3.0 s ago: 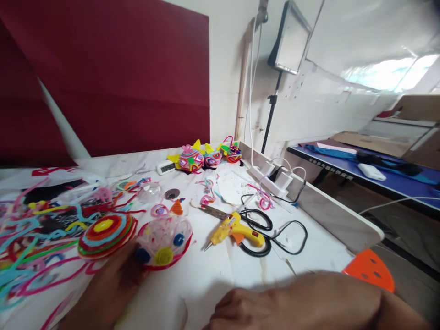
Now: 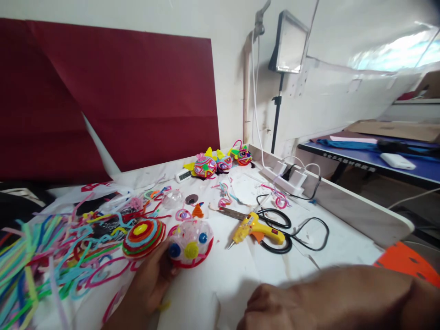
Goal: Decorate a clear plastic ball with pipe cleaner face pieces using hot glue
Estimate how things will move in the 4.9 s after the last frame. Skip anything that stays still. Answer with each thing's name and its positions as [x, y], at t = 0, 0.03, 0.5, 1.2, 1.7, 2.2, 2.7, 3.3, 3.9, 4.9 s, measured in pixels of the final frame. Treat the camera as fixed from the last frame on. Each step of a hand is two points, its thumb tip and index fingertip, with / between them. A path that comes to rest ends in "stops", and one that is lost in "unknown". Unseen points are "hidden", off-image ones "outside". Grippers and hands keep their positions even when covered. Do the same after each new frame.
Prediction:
clear plastic ball with pipe cleaner face: [190, 243] [190, 243] [190, 241] [191, 240] [192, 240] [191, 241] [192, 241] [193, 239] [197, 259] [200, 262]
left hand: [173, 240]/[170, 242] [174, 240]/[171, 243] [175, 239]/[173, 234] [177, 234]/[174, 234] [189, 244]/[180, 230] [193, 249]/[179, 230] [195, 252]/[180, 230] [192, 244]/[180, 232] [194, 265]/[183, 247] [180, 254]/[178, 253]

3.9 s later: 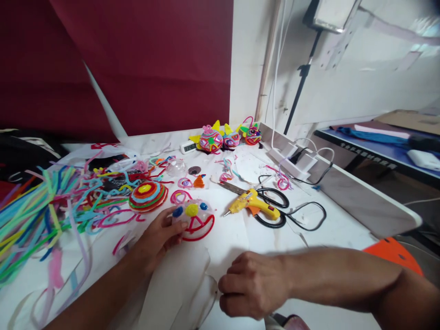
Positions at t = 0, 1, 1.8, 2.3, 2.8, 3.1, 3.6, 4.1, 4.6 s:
left hand: [190, 224]/[181, 209] [178, 213]/[176, 213] [184, 239]/[193, 239] [186, 239]/[192, 237] [188, 237]/[190, 237] [188, 239]/[189, 237] [159, 249]/[159, 245] [115, 243]/[117, 241] [132, 246]/[126, 248]
right hand: [228, 308]/[233, 306] [229, 309]/[234, 307] [227, 314]/[232, 312] [224, 314]/[233, 312] [225, 313]/[233, 312] [226, 312]/[233, 311] [229, 316]/[233, 312] [228, 321]/[230, 318] [226, 316]/[229, 314]

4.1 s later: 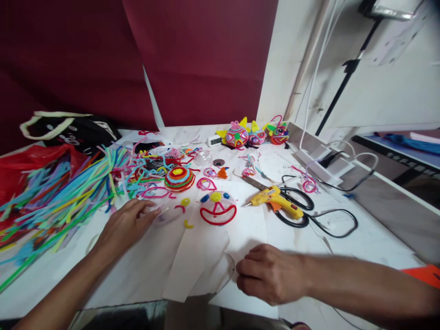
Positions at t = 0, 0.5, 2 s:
left hand: [156, 209]/[156, 208] [165, 214]/[160, 216] [159, 191]/[161, 188]

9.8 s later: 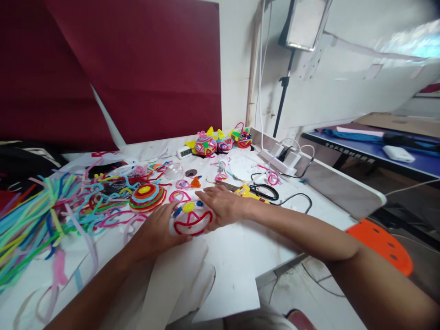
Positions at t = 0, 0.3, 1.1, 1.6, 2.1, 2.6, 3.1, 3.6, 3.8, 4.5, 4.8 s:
clear plastic ball with pipe cleaner face: [191, 218] [189, 219] [186, 210] [183, 217] [182, 218] [180, 220] [180, 220] [180, 222] [181, 222] [178, 226] [179, 226]
left hand: [190, 236]/[181, 203] [189, 235]/[181, 204] [179, 220]/[167, 195] [165, 206]/[173, 201] [169, 208]/[175, 211] [170, 210]/[171, 211] [170, 211]/[171, 212] [172, 211]/[174, 212] [171, 211]/[173, 210] [172, 214]/[172, 214] [172, 214]/[172, 214]
right hand: [206, 231]/[195, 196] [198, 234]/[189, 198] [194, 228]/[185, 190] [194, 228]/[181, 200] [190, 244]/[180, 202] [178, 213]/[181, 210] [177, 207]/[183, 208] [180, 207]/[185, 206] [181, 208]/[185, 208] [176, 213]/[182, 214] [178, 211]/[184, 211]

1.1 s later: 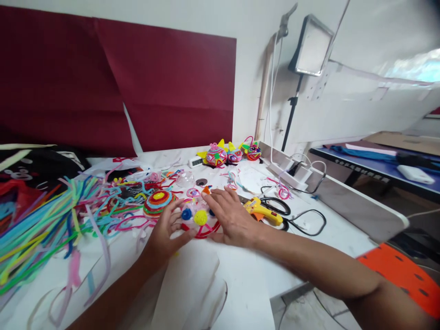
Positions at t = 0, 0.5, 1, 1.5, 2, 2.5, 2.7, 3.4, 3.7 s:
clear plastic ball with pipe cleaner face: [200, 217] [197, 224] [196, 224] [195, 227] [194, 227] [195, 228] [195, 229] [193, 233] [194, 232]
left hand: [193, 226]/[182, 201] [181, 211]/[187, 207] [184, 213]/[189, 217] [187, 216]/[186, 217] [186, 217]/[186, 217] [188, 217]/[189, 218] [186, 216]/[188, 216] [189, 220]/[187, 220] [189, 219]/[188, 219]
right hand: [207, 236]/[201, 197] [207, 236]/[197, 207] [204, 252]/[197, 208] [193, 219]/[196, 217] [193, 213]/[198, 214] [196, 214]/[199, 213] [196, 214]/[199, 214] [192, 219]/[197, 220] [194, 217]/[198, 218]

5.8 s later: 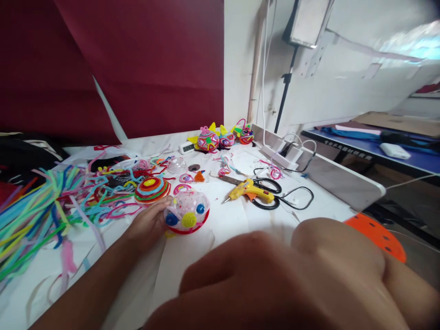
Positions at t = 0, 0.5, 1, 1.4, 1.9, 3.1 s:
clear plastic ball with pipe cleaner face: hidden [185, 212] [187, 213] [189, 213] [189, 217] [194, 217]

